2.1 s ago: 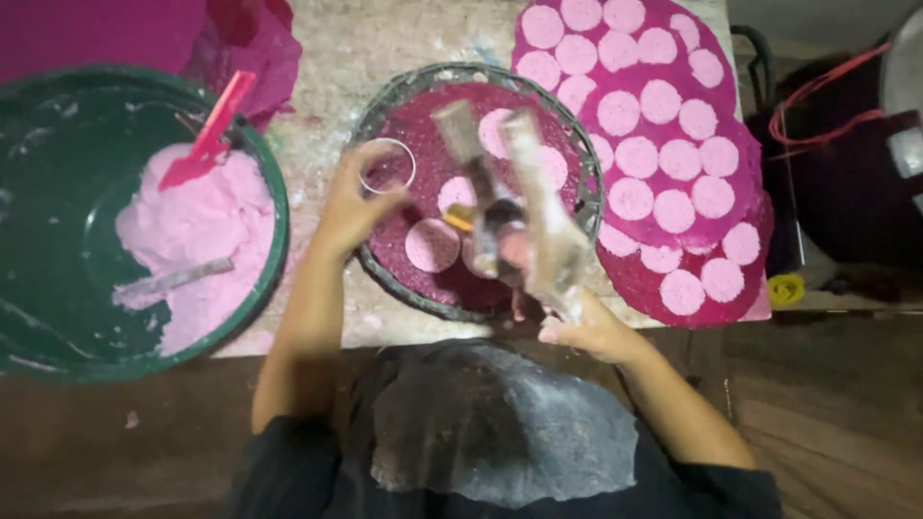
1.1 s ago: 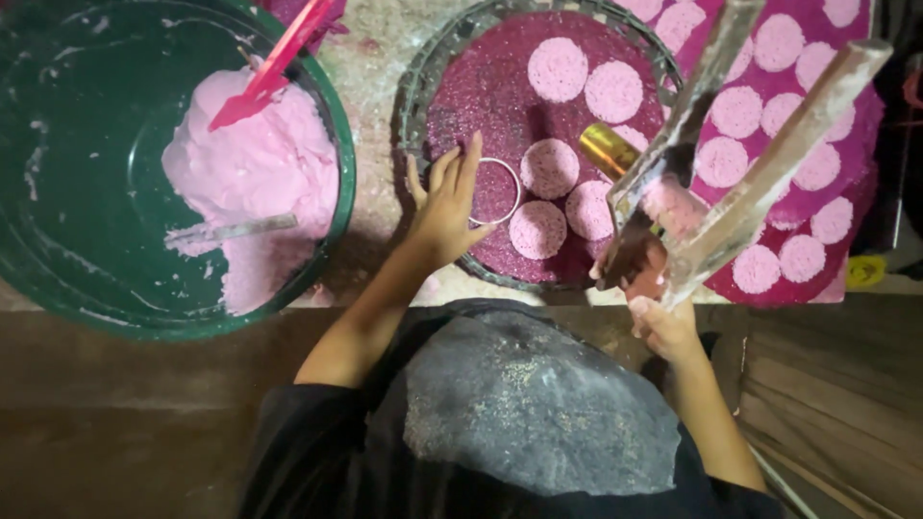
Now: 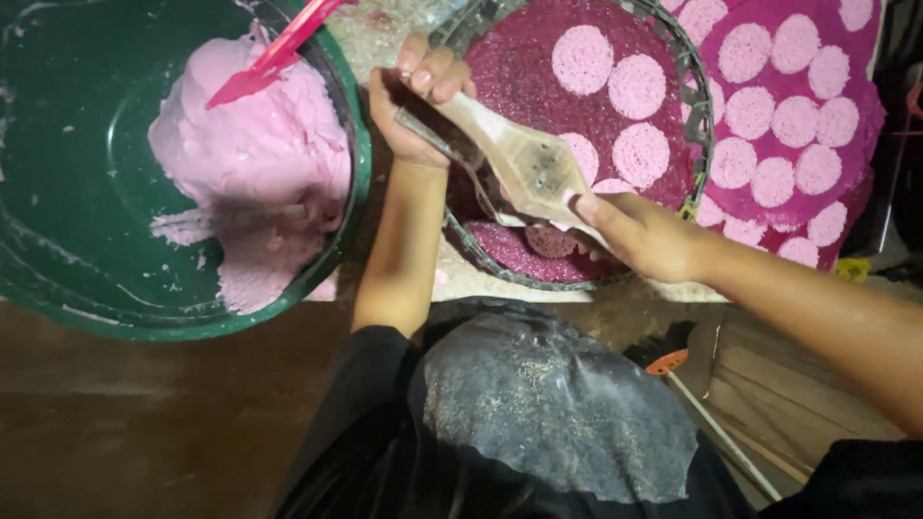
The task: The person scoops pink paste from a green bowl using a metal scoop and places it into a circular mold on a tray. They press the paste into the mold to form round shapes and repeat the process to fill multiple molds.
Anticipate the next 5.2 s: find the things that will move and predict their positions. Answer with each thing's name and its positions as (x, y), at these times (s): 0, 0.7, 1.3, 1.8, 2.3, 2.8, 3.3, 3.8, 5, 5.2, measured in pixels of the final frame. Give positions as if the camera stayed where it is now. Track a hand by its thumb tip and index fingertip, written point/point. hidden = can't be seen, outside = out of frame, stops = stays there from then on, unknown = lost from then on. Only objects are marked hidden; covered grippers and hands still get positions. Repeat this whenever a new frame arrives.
wooden dough press with brass nozzle: (526, 170) (522, 149) (532, 139) (573, 132) (732, 151) (722, 141) (556, 89) (548, 96) (537, 52) (536, 58)
white ring mold: (506, 187) (506, 187) (506, 187) (506, 187) (500, 168) (512, 119) (520, 116) stops
left hand: (374, 73)/(405, 68) (379, 16)/(416, 35) (412, 9)/(444, 23) (486, 132)/(496, 70) (500, 201)/(495, 102) (529, 135)/(516, 36) outside outside/(445, 20) outside outside
right hand: (589, 201)/(584, 230) (573, 189)/(571, 210) (592, 177)/(590, 214) (647, 216)/(596, 182) (750, 238)/(694, 189) (731, 235)/(674, 199) (603, 106)/(605, 174) (585, 112)/(603, 152) (583, 70)/(591, 100) (581, 70)/(582, 109)

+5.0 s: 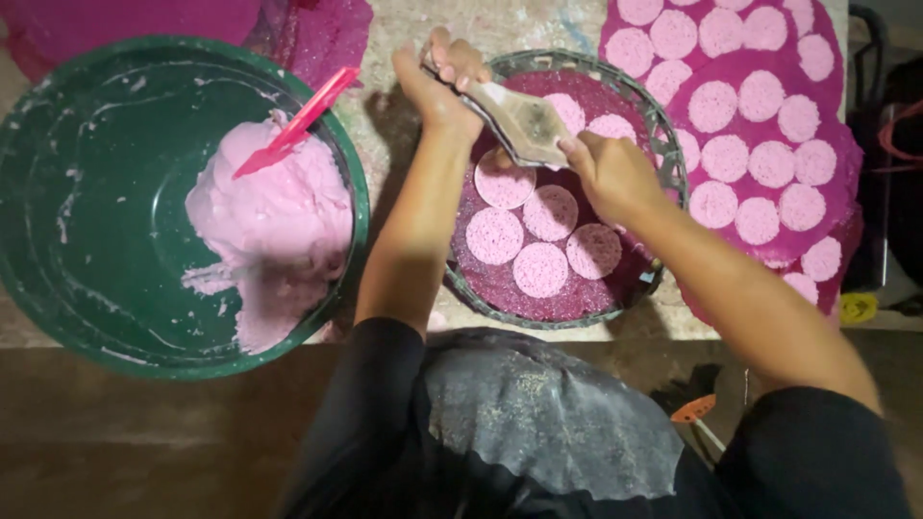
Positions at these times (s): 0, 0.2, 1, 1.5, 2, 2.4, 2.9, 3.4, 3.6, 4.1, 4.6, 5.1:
wooden dough press with brass nozzle: (519, 124) (519, 129) (701, 166) (741, 219) (727, 203) (531, 362) (390, 470) (190, 323) (111, 259) (127, 259) (131, 247) (272, 237)
white ring mold: (505, 177) (505, 177) (498, 173) (493, 102) stops
flat metal scoop: (248, 274) (248, 274) (248, 274) (248, 274) (248, 274) (248, 274) (248, 274) (248, 274) (248, 274) (303, 241) (369, 247) (287, 248)
left hand: (399, 21)/(439, 52) (414, 42)/(475, 57) (503, 205)/(481, 123) (497, 127)/(473, 28) (478, 95)/(468, 45) (562, 403)/(603, 352) (373, 454)/(377, 417) (193, 363)/(228, 328) (181, 271)/(175, 257) (160, 233)/(87, 218) (173, 221)/(79, 195) (289, 234)/(280, 198)
right hand: (562, 137)/(576, 161) (558, 139)/(566, 170) (714, 212)/(657, 222) (747, 265)/(694, 256) (717, 259)/(689, 242) (604, 373)/(630, 314) (466, 445)/(467, 401) (251, 165)/(181, 156) (258, 225)/(226, 179) (334, 220)/(335, 214) (410, 233)/(387, 230) (301, 251)/(281, 235)

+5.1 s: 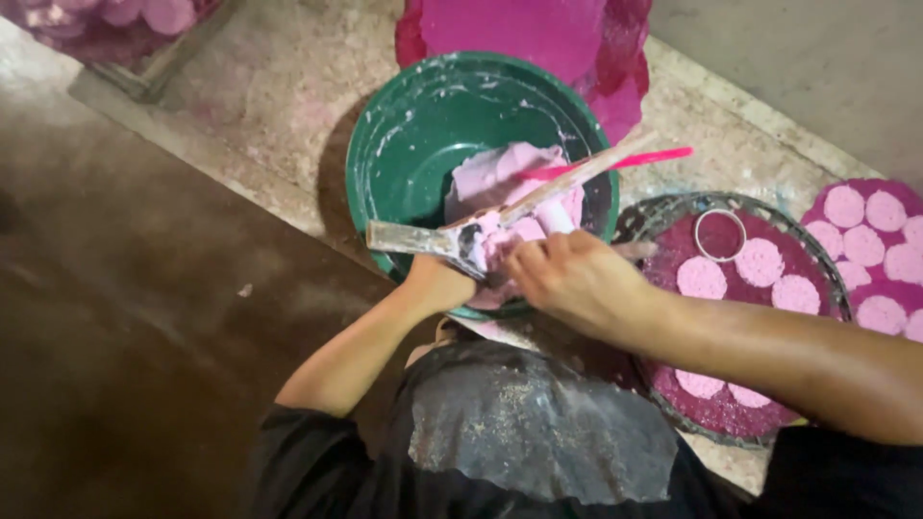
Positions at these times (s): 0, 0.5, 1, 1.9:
wooden dough press with brass nozzle: (476, 238) (463, 218) (403, 154) (431, 141)
flat metal scoop: (570, 254) (556, 248) (464, 224) (527, 200)
left hand: (491, 242)/(502, 212) (481, 226)/(478, 180) (433, 149)/(389, 106) (432, 142)/(406, 69)
right hand: (544, 261)/(536, 241) (538, 255)/(541, 246) (506, 257)/(490, 223) (571, 224)/(550, 210)

